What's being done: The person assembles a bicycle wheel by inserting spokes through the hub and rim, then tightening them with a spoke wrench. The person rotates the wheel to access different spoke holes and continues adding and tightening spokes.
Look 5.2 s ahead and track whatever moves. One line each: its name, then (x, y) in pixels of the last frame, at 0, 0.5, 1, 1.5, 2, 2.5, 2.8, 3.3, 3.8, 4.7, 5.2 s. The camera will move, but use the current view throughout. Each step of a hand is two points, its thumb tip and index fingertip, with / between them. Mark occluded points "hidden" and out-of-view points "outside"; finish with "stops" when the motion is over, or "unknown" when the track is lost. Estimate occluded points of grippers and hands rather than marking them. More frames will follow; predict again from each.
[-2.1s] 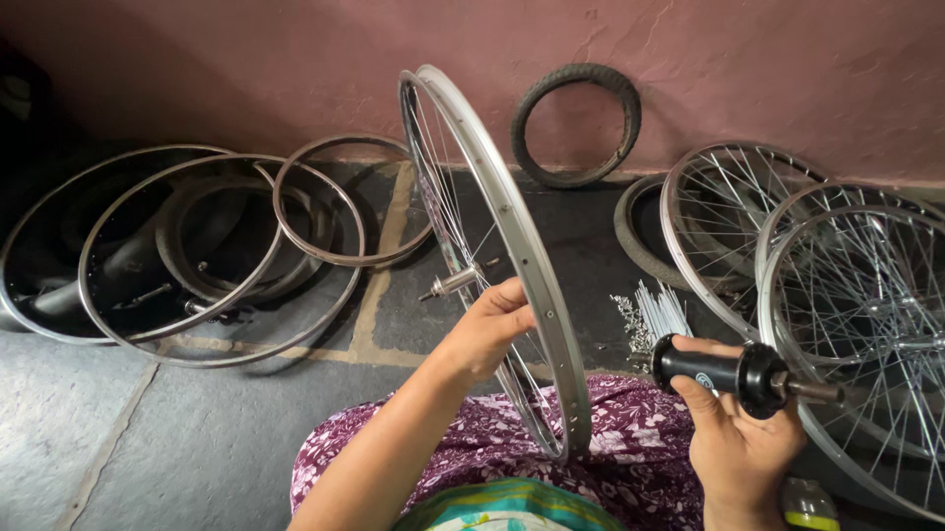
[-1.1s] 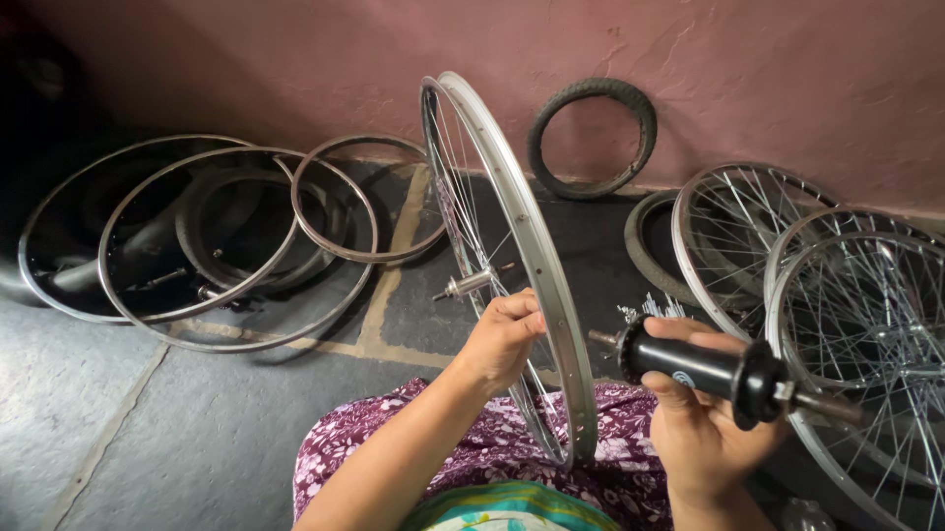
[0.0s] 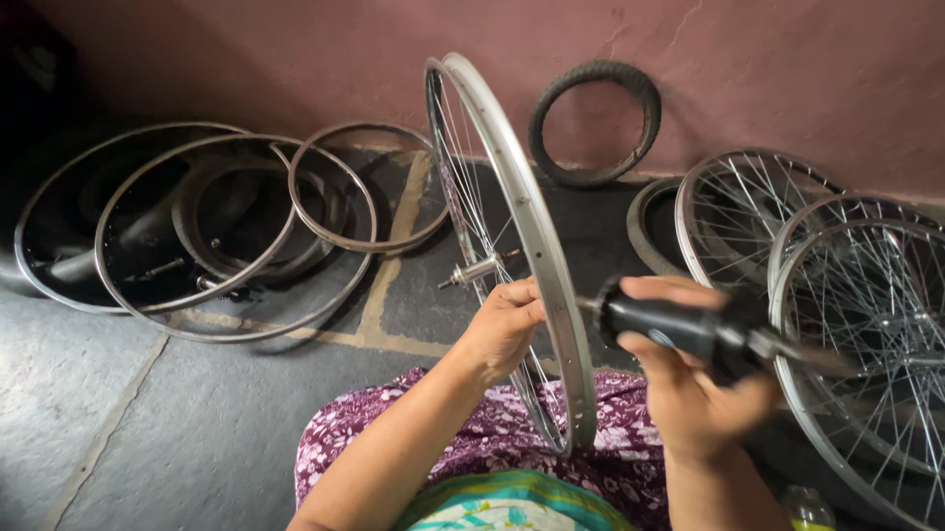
partly spoked silver bicycle wheel: (505, 261) (509, 257) (510, 258) (501, 258) (460, 230) (415, 220) (438, 221) (447, 228) (468, 213) (481, 242) (468, 245)
black wheel hub: (682, 329) (629, 317) (718, 358) (704, 370) (730, 410) (753, 413) (740, 408) stops
left hand: (548, 307)/(561, 304) (549, 301)/(565, 298) (556, 304)/(566, 296) (552, 305)/(578, 273) (535, 302)/(487, 216) (334, 291)/(348, 220) (345, 302)/(360, 239) (376, 300)/(387, 245) (409, 241)/(422, 194) (437, 321)/(452, 272) (427, 325)/(434, 274)
right hand: (625, 333)/(668, 289) (586, 330)/(611, 304) (658, 354)/(703, 321) (675, 380)/(693, 359) (714, 412)/(739, 416) (740, 401)/(773, 419) (722, 395)/(763, 400) (481, 324)/(469, 305) (467, 268)/(459, 259) (488, 210)/(497, 227) (477, 196)/(474, 182)

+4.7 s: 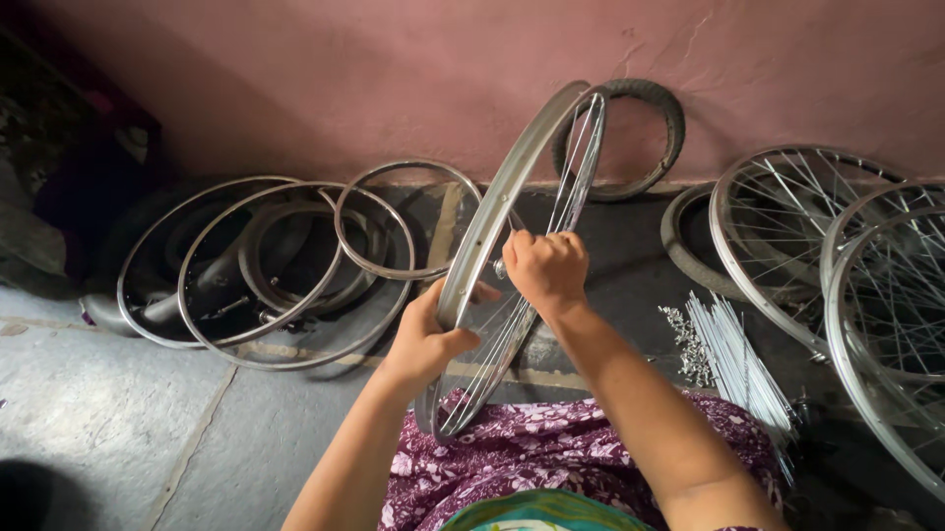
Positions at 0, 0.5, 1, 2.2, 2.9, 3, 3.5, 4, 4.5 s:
partly spoked silver bicycle wheel: (509, 263) (497, 266) (492, 279) (473, 286) (477, 257) (478, 255) (548, 265) (557, 267) (556, 266)
left hand: (471, 341)/(482, 293) (462, 346)/(466, 296) (485, 418)/(479, 376) (409, 445)/(412, 369) (401, 395)/(414, 360) (409, 386)/(420, 354) (614, 353)/(606, 330) (599, 369)/(612, 359) (608, 346)/(612, 351)
right hand: (516, 232)/(526, 248) (503, 219)/(500, 206) (494, 265)/(486, 258) (676, 370)/(682, 369) (623, 355)/(621, 338) (611, 345)/(605, 337) (577, 467)/(578, 452) (596, 470)/(593, 458) (593, 474)/(591, 461)

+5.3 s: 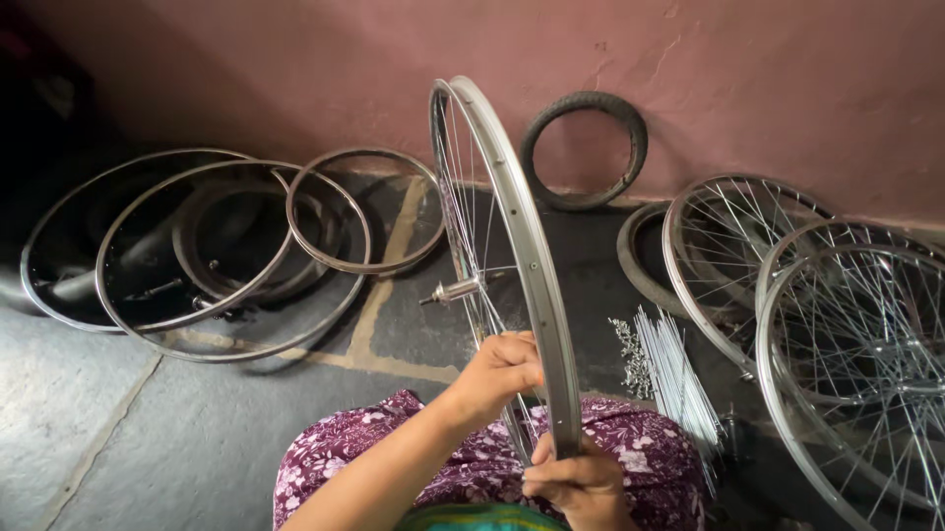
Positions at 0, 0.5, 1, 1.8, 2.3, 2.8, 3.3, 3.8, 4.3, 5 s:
small spoke nipple: hidden hidden (590, 372) (558, 350) (558, 347) hidden hidden hidden hidden hidden
left hand: (541, 365)/(548, 368) (536, 351)/(545, 354) (546, 348)/(558, 347) stops
right hand: (531, 480)/(530, 472) (523, 476)/(525, 470) (603, 383)/(599, 362) (567, 364)/(559, 349) (563, 366)/(559, 352) (590, 379)/(589, 355) (645, 416)/(631, 386) (576, 396)/(575, 361) (561, 419)/(578, 372) (564, 424)/(577, 379)

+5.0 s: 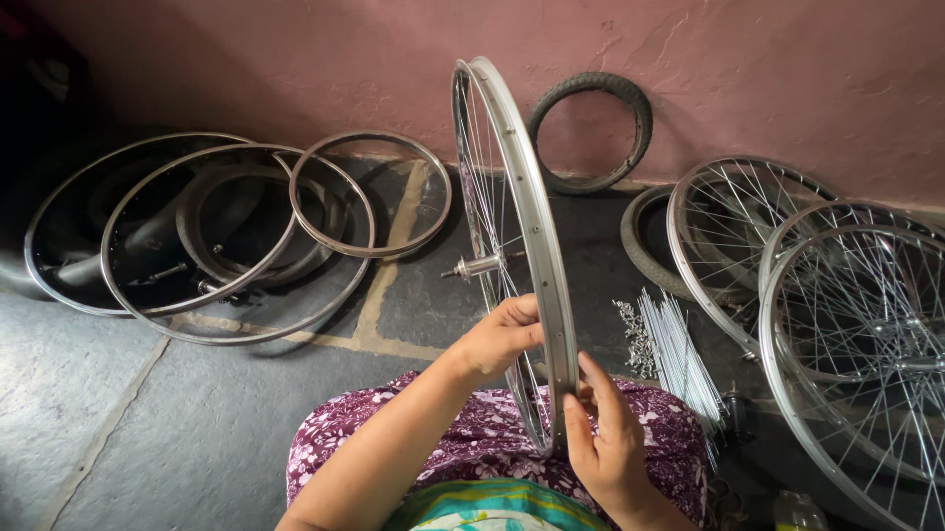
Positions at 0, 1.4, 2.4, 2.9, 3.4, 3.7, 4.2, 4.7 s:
partly spoked silver bicycle wheel: (512, 260) (521, 256) (469, 245) (437, 220) (457, 233) (456, 241) (421, 207) (514, 273)
left hand: (548, 330)/(562, 326) (566, 326)/(586, 319) (487, 318)/(471, 273) (310, 276)/(326, 207) (366, 290)/(366, 235) (400, 315)/(397, 248) (339, 366)/(292, 278) (405, 339)/(388, 303)
right hand: (569, 402)/(583, 358) (548, 418)/(590, 370) (457, 435)/(470, 372) (523, 235)/(487, 192) (490, 308)/(504, 247) (449, 365)/(445, 350) (524, 318)/(537, 317) (634, 319)/(658, 301)

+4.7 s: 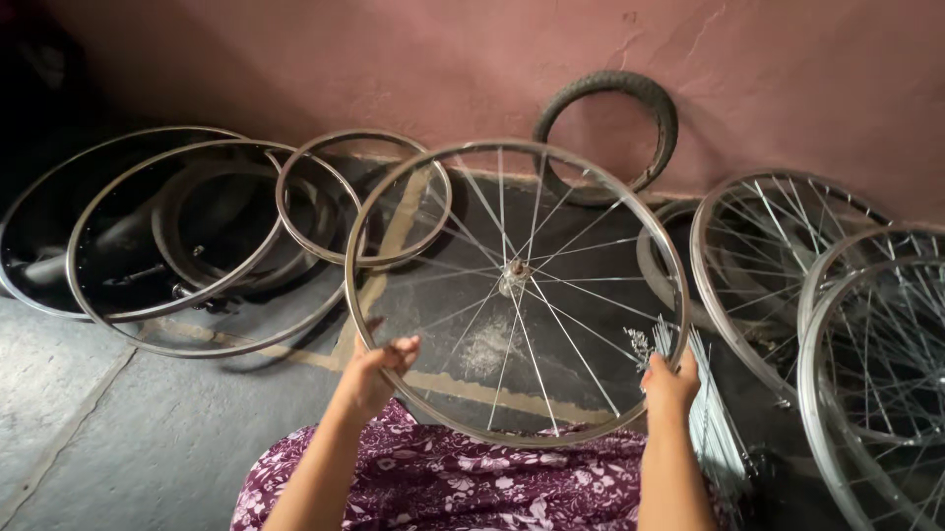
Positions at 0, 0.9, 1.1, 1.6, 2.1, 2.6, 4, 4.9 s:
partly spoked silver bicycle wheel: (517, 289) (507, 313) (509, 313) (514, 313) (521, 297) (520, 297) (515, 317) (517, 325)
left hand: (394, 356)/(381, 315) (420, 375)/(406, 362) (415, 363)/(413, 363) (386, 329)/(386, 335) (374, 324)/(389, 338) (377, 329)/(386, 343) (469, 358)/(415, 322) (460, 369)/(414, 324)
right hand: (649, 347)/(676, 327) (627, 344)/(649, 324) (625, 353)/(648, 338) (638, 340)/(644, 354) (667, 327)/(660, 345) (668, 330)/(661, 346) (579, 311)/(606, 279) (530, 292)/(563, 259)

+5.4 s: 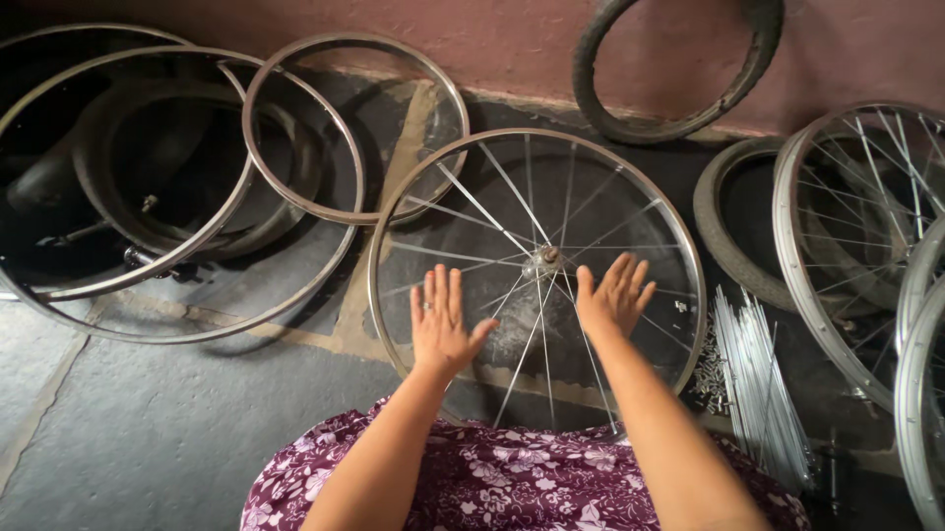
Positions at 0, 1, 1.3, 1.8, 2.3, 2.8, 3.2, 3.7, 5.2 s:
partly spoked silver bicycle wheel: (539, 277) (535, 280) (531, 279) (540, 284) (541, 284) (528, 273) (527, 263) (533, 265) (578, 197)
left hand: (495, 318)/(449, 268) (482, 322)/(440, 265) (485, 307)/(442, 257) (501, 344)/(457, 273) (502, 344)/(458, 270) (422, 279)/(364, 275) (420, 317)/(392, 332) (390, 305)/(392, 299) (530, 355)/(571, 363)
right hand: (576, 260)/(628, 239) (560, 250)/(588, 214) (558, 253)/(598, 231) (564, 256)/(590, 208) (564, 257)/(590, 210) (691, 302)/(719, 304) (660, 297)/(661, 313) (672, 284)/(651, 318) (573, 226)/(629, 209)

